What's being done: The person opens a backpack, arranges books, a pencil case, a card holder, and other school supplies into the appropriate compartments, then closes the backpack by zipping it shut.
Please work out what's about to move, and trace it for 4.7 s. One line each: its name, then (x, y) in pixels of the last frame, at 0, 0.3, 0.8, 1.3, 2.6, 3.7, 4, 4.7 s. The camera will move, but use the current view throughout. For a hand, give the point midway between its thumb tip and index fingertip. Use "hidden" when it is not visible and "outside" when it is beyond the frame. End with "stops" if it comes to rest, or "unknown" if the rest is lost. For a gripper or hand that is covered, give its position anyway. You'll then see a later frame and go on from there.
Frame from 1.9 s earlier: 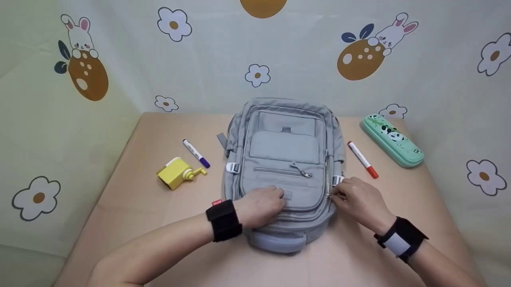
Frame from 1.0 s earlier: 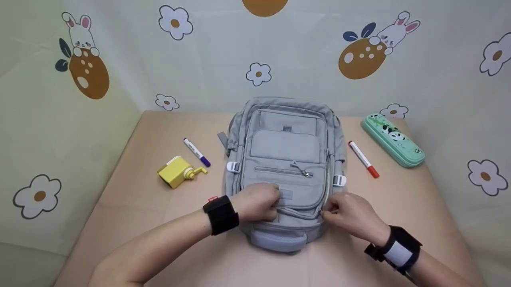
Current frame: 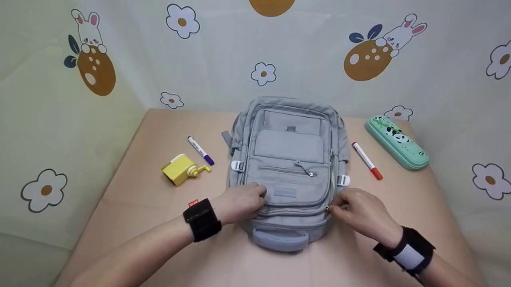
left hand: (255, 207) (252, 207) (250, 207) (251, 207) (259, 209) (269, 216) (255, 212) (254, 213)
right hand: (331, 212) (331, 214) (307, 222) (283, 219) (311, 215) (313, 214) (313, 214) (290, 217)

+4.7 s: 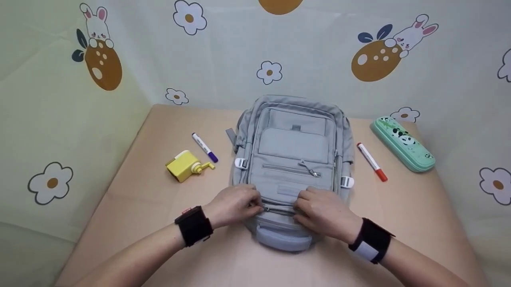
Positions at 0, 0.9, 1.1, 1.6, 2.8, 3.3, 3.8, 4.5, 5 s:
left hand: (258, 212) (241, 198) (238, 193) (237, 195) (238, 166) (238, 162) (237, 162) (242, 144) (242, 138)
right hand: (293, 217) (289, 215) (290, 215) (280, 214) (269, 211) (268, 211) (251, 199) stops

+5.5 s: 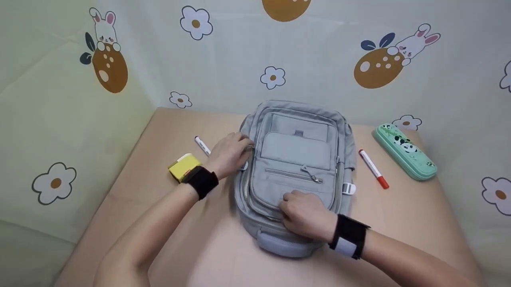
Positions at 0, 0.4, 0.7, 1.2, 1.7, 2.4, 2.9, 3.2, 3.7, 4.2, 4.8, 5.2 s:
mint green panda pencil case: (405, 151) (405, 151) (405, 151) (405, 151) (405, 151) (405, 151) (405, 151) (405, 151) (405, 151) (403, 148) (401, 148) (407, 139)
left hand: (248, 151) (258, 181) (256, 172) (270, 146) (269, 137) (267, 133) (265, 143) (258, 140) stops
right hand: (280, 216) (291, 208) (297, 192) (313, 149) (333, 145) (331, 149) (329, 145) (330, 147) (346, 146) (407, 149) (408, 160) (410, 154)

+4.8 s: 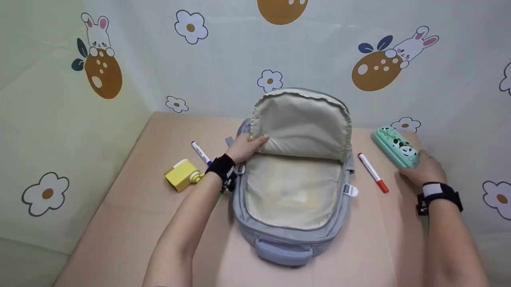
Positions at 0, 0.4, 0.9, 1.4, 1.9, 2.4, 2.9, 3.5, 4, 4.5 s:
mint green panda pencil case: (400, 152) (406, 143) (407, 120) (311, 175) (301, 182) (310, 174) (314, 167) (319, 172) stops
left hand: (255, 146) (255, 146) (255, 145) (256, 144) (261, 139) (258, 136) (264, 136) stops
right hand: (407, 164) (410, 157) (414, 140) (332, 182) (309, 194) (312, 186) (311, 178) (337, 165) (335, 147) (330, 146)

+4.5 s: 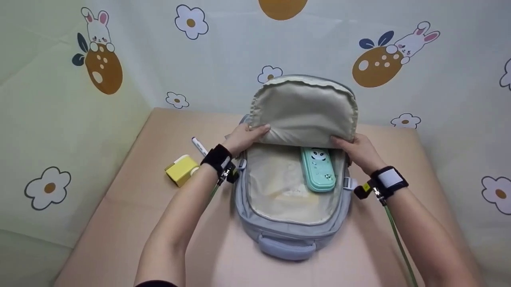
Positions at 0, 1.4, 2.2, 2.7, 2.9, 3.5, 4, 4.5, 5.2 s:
yellow crank pencil sharpener: (182, 171) (182, 171) (183, 171) (215, 165) (253, 170) (290, 168) (291, 161) (290, 157) (282, 156)
left hand: (262, 133) (203, 148) (183, 175) (216, 170) (251, 173) (284, 163) (282, 156) (279, 157) (251, 141)

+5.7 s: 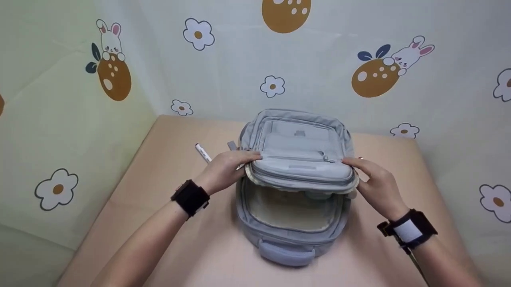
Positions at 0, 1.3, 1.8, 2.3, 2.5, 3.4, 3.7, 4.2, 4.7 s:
left hand: (253, 165) (252, 190) (256, 197) (254, 183) (247, 160) (245, 154) (247, 156) (246, 156) (243, 172)
right hand: (344, 170) (337, 201) (329, 206) (299, 201) (276, 205) (263, 206) stops

